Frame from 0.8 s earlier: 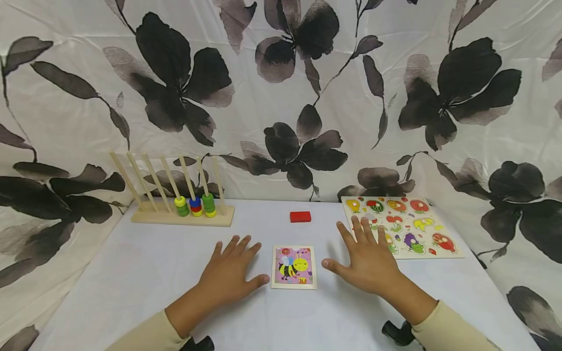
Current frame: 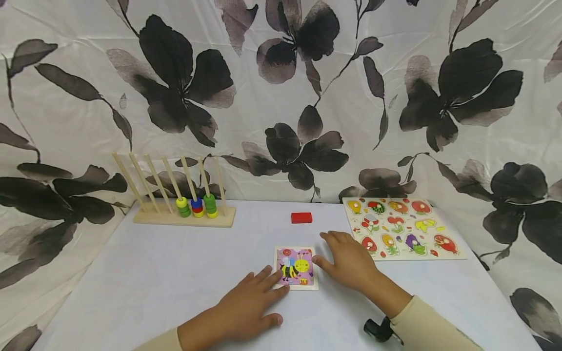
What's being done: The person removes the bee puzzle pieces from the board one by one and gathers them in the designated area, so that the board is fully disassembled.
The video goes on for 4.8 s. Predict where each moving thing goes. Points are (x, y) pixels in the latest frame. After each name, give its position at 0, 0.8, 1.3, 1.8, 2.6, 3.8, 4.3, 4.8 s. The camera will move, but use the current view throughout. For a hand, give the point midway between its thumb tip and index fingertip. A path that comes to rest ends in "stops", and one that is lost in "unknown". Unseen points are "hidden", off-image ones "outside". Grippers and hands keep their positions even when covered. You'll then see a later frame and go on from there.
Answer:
pink corner puzzle piece with red flower: (285, 253) (285, 253) (285, 253) (285, 254) (286, 252) (282, 250) (308, 247) (321, 257)
right hand: (308, 245) (290, 251) (280, 254) (280, 254) (279, 254) (277, 250) (298, 251) (315, 256)

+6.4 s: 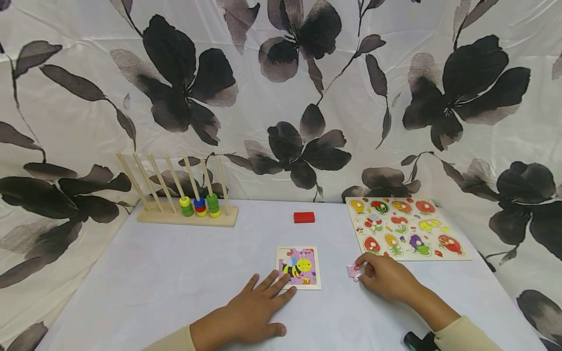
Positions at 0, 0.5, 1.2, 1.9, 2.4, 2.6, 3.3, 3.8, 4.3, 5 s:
right hand: (350, 270) (350, 273) (343, 267) (323, 259) (309, 257) (304, 256) (293, 255) stops

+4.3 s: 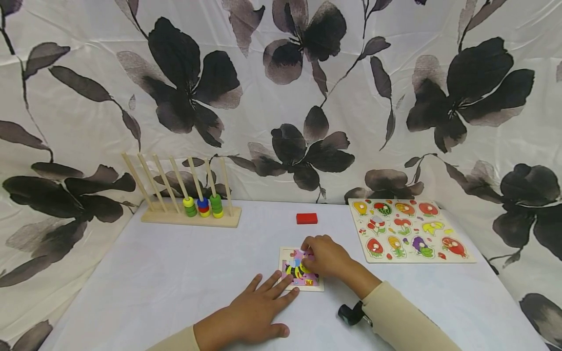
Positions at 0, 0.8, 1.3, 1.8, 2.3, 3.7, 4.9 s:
pink edge puzzle piece with blue wing tip: (299, 254) (300, 254) (299, 254) (299, 255) (305, 258) (337, 266) (367, 271)
right hand: (295, 256) (294, 255) (293, 255) (294, 258) (300, 260) (333, 267) (361, 272)

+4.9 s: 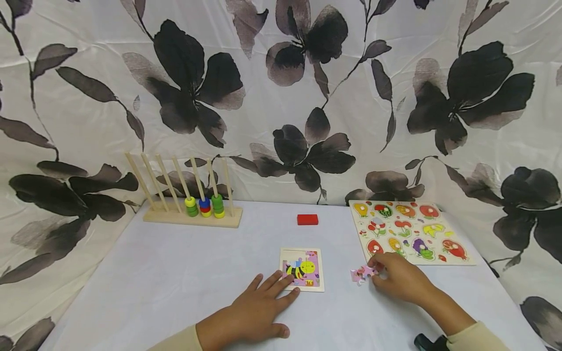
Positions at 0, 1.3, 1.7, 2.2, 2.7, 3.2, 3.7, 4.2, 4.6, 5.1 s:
right hand: (361, 273) (367, 275) (355, 268) (333, 263) (312, 261) (301, 260) stops

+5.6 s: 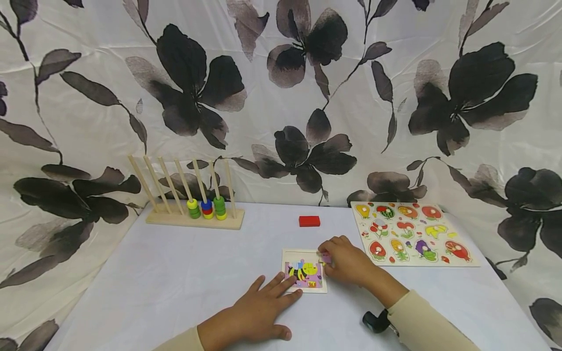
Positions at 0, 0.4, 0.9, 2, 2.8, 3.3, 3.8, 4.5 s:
pink corner puzzle piece with bee antennae: (326, 258) (337, 262) (350, 265) (376, 274) (393, 278) (397, 280) stops
right hand: (313, 259) (325, 261) (338, 265) (363, 273) (380, 279) (384, 281) (385, 282) (355, 269)

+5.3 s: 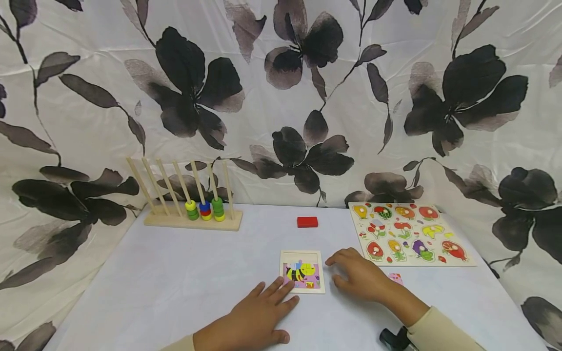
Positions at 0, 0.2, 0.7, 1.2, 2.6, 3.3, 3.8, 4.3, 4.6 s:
right hand: (321, 270) (313, 269) (293, 266) (287, 267) (286, 268) (285, 268) (284, 267) (285, 266) (287, 261)

